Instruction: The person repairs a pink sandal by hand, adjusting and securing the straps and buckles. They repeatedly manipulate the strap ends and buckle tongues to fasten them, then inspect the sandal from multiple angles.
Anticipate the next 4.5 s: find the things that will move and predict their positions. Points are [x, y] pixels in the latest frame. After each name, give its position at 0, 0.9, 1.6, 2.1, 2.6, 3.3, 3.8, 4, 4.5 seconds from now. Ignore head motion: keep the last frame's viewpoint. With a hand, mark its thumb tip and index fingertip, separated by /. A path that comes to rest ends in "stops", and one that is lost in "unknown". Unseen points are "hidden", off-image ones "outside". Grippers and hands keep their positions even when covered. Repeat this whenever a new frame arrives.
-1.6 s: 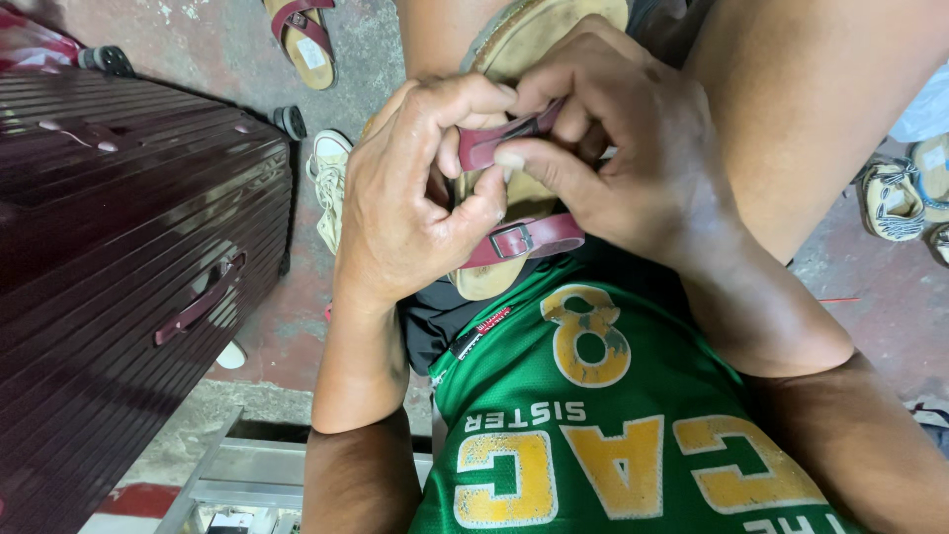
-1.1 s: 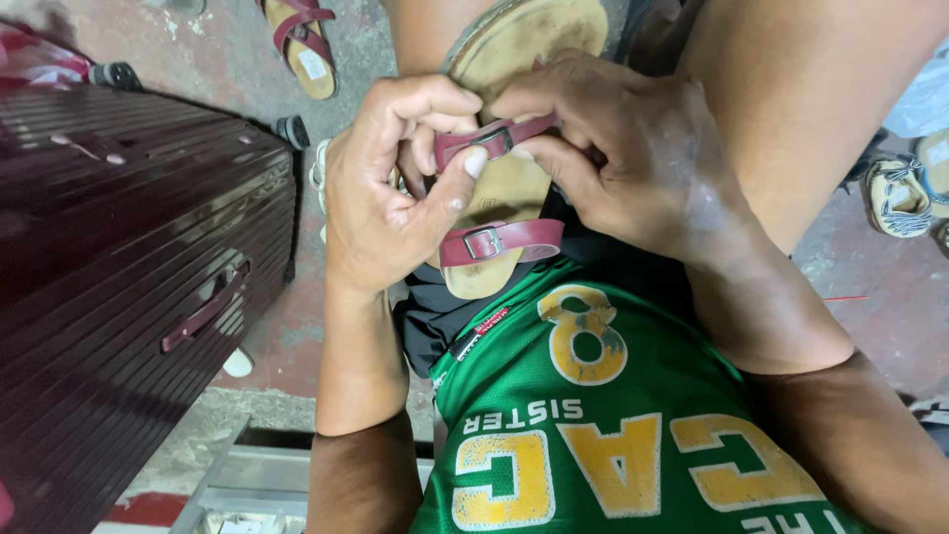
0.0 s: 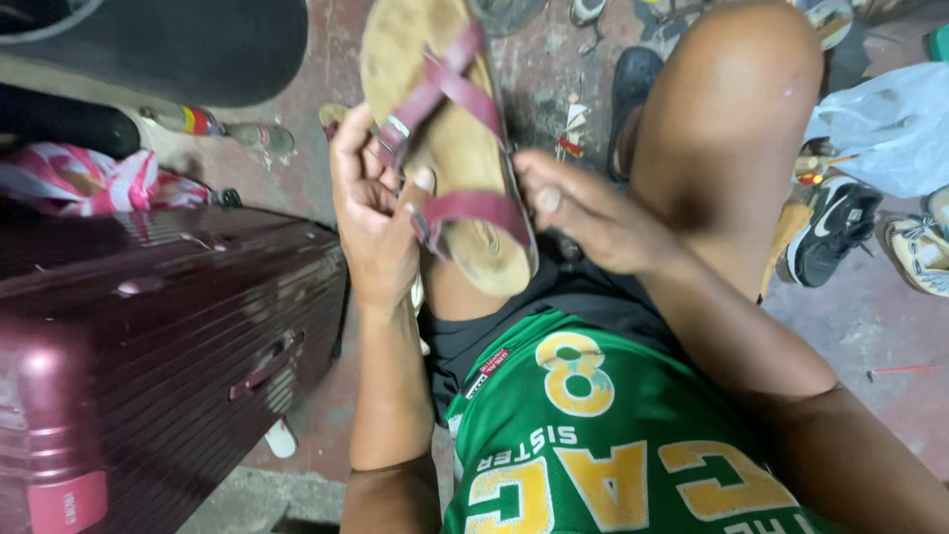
pink strapped sandal with tan footbed: [449, 141] [521, 118] [512, 105] [594, 99] [593, 100] [565, 113] [560, 96] [561, 84] [593, 78]
left hand: [425, 176]/[369, 110] [364, 23]/outside [375, 47]/outside [445, 41]/outside [434, 70]/[494, 18] [434, 97]/[467, 34] [435, 80]/[464, 39] [432, 61]/[467, 43] [469, 50]/[492, 20]
right hand: [536, 198]/[494, 174] [643, 152]/[542, 180] [622, 174]/[601, 169] [720, 131]/[706, 107] [697, 136]/[668, 117] [664, 138]/[636, 154] [673, 115]/[646, 148] [687, 104]/[644, 117] [712, 102]/[672, 99]

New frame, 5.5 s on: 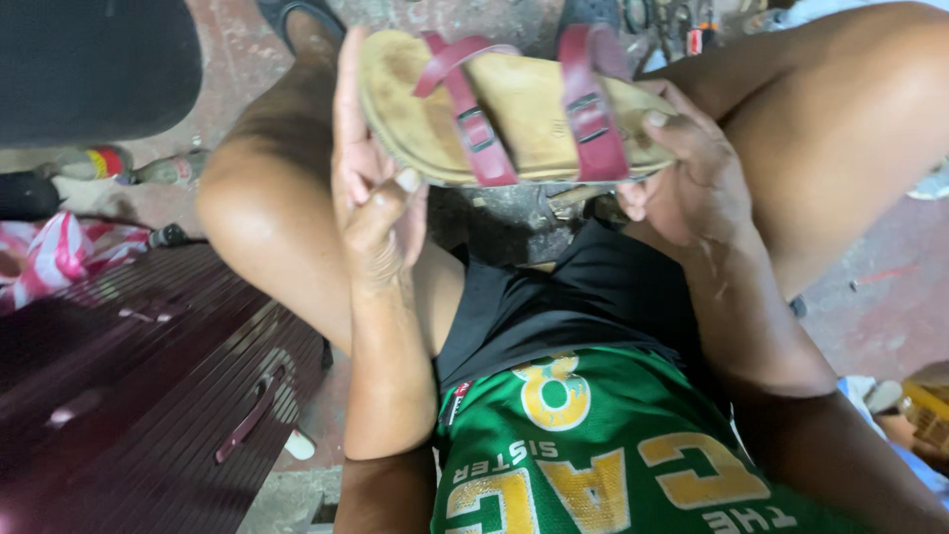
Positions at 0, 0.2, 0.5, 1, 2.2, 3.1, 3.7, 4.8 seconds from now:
pink strapped sandal with tan footbed: [516, 116] [532, 108] [522, 124] [506, 155] [500, 177] [400, 157] hidden hidden
left hand: [412, 184]/[354, 51] [418, 174]/[356, 35] [436, 146]/[361, 52] [431, 152]/[381, 74] [287, 195]/[186, 161] [322, 234]/[235, 198] [307, 239]/[326, 251] [280, 149]/[283, 154]
right hand: [659, 118]/[624, 103] [655, 115]/[636, 83] [612, 163]/[609, 109] [601, 176]/[603, 128] [552, 191]/[544, 154] [681, 203]/[719, 147] [613, 123]/[629, 97] [719, 128]/[718, 146]

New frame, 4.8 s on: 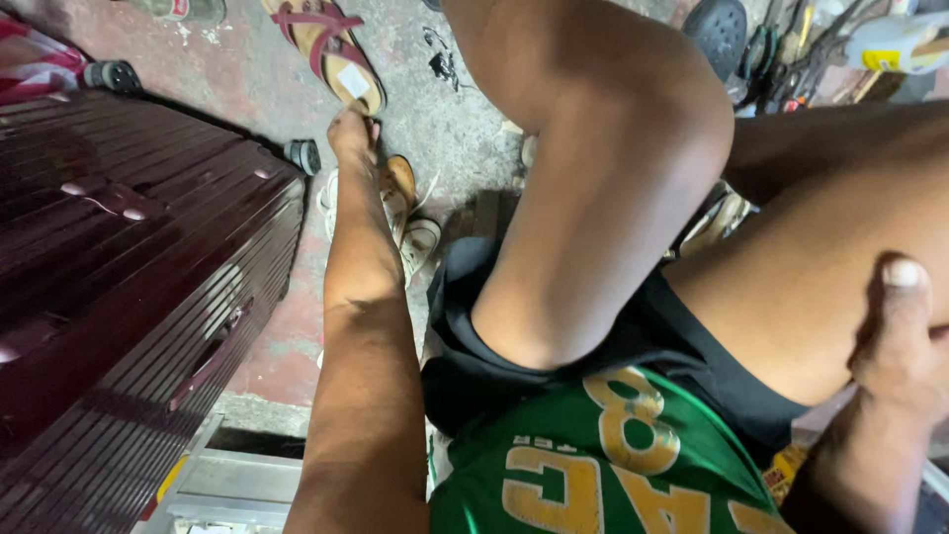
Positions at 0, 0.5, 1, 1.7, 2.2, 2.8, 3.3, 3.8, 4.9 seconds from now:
pink strapped sandal with white sticker: [322, 40] [368, 83] [460, 150] [734, 315] [838, 358] [854, 357] [827, 355] [839, 358] [812, 346]
left hand: [364, 57]/[362, 63] [402, 146]/[409, 125] [470, 262]/[478, 213] [670, 404]/[673, 356] [767, 424]/[803, 379] [706, 420]/[715, 397] [701, 405]/[711, 391] [738, 401]/[738, 389] [724, 366]/[733, 351]
right hand: [900, 278]/[872, 285] [850, 285]/outside [846, 337]/outside [728, 387]/[789, 353] [731, 386]/[790, 350] [749, 388]/[801, 353] [742, 392]/[796, 365] [737, 387]/[785, 363] [741, 394]/[778, 373]

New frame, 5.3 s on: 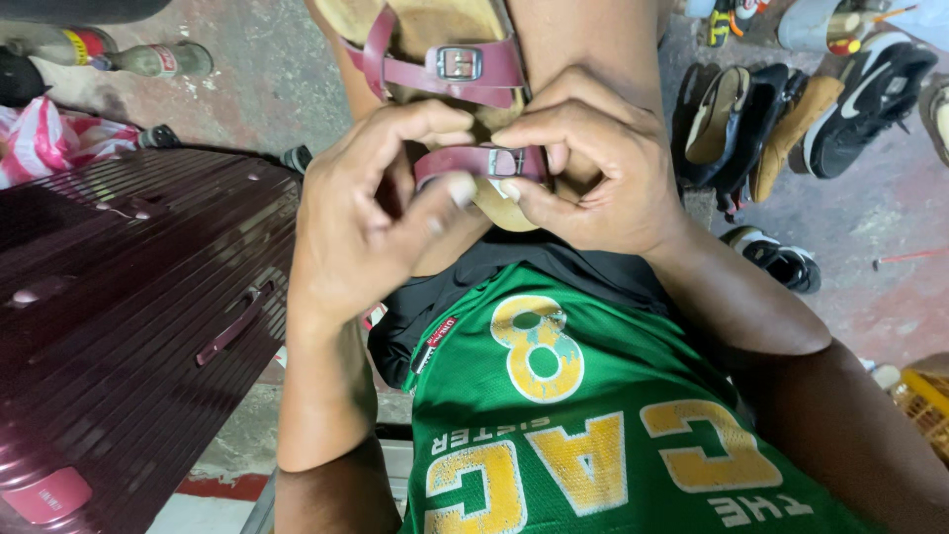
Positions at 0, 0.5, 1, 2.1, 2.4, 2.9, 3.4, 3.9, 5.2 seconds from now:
pink strapped sandal with white sticker: [451, 86] [446, 95] [441, 99] [428, 100] [435, 90] [440, 92] [449, 88] [449, 88] [457, 96]
left hand: [464, 183]/[457, 124] [433, 184]/[429, 147] [445, 193]/[442, 153] [474, 206]/[445, 153] [481, 194]/[455, 146] [487, 194]/[459, 150] [469, 194]/[451, 143] [500, 195]/[469, 141] [484, 196]/[464, 117]
right hand: [509, 183]/[502, 139] [507, 185]/[500, 143] [503, 182]/[495, 144] [486, 194]/[494, 153] [500, 179]/[514, 152] [508, 180]/[522, 169] [547, 174]/[560, 166] [558, 166]/[573, 146] [518, 178]/[515, 163]

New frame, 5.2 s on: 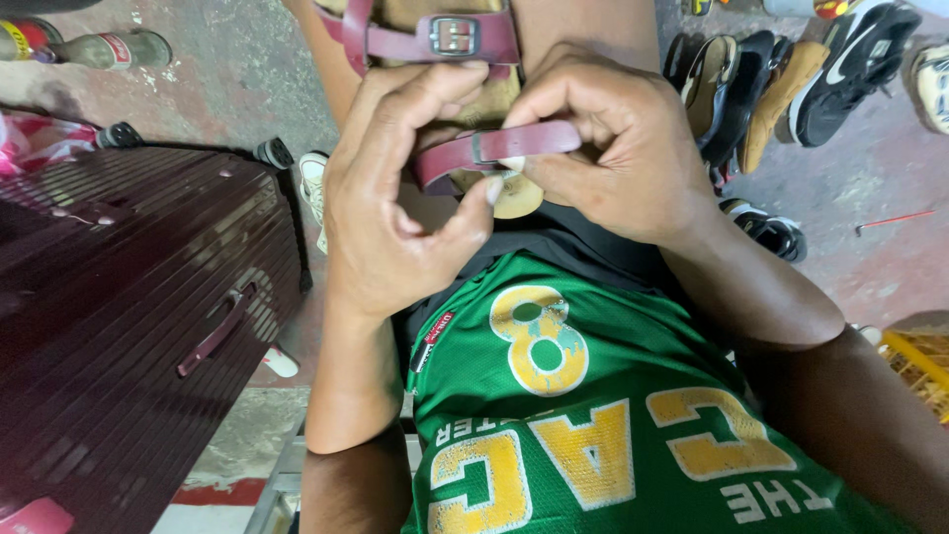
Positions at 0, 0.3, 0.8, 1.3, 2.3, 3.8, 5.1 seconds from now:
pink strapped sandal with white sticker: [452, 65] [441, 75] [446, 86] [448, 85] [447, 98] [459, 104] [448, 108]
left hand: [491, 178]/[466, 87] [484, 176]/[457, 128] [489, 187]/[474, 150] [492, 184]/[477, 137] [468, 195]/[473, 164] [459, 190]/[460, 151] [421, 177]/[416, 175]
right hand: [520, 157]/[517, 140] [530, 183]/[513, 150] [518, 188]/[521, 163] [523, 179]/[514, 158] [518, 181]/[505, 170] [516, 182]/[516, 179] [495, 201]/[509, 155]

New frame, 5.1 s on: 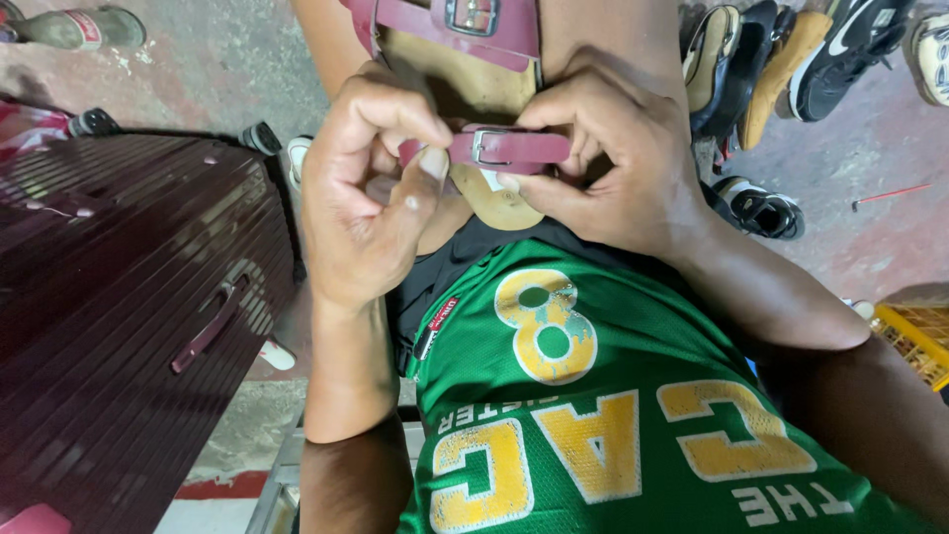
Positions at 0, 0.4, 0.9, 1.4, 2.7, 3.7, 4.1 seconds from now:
pink strapped sandal with white sticker: [463, 74] [468, 64] [466, 68] [460, 70] [607, 106] [553, 81] [553, 84]
left hand: [435, 152]/[430, 149] [457, 151]/[446, 128] [499, 191]/[485, 130] [496, 189]/[479, 114] [575, 203]/[603, 96] [569, 200]/[560, 159] [579, 180]/[577, 149]
right hand: [511, 178]/[528, 127] [550, 156]/[546, 133] [547, 164]/[553, 150] [513, 173]/[516, 149] [625, 150]/[643, 147] [592, 204]/[604, 150] [598, 202]/[611, 148]

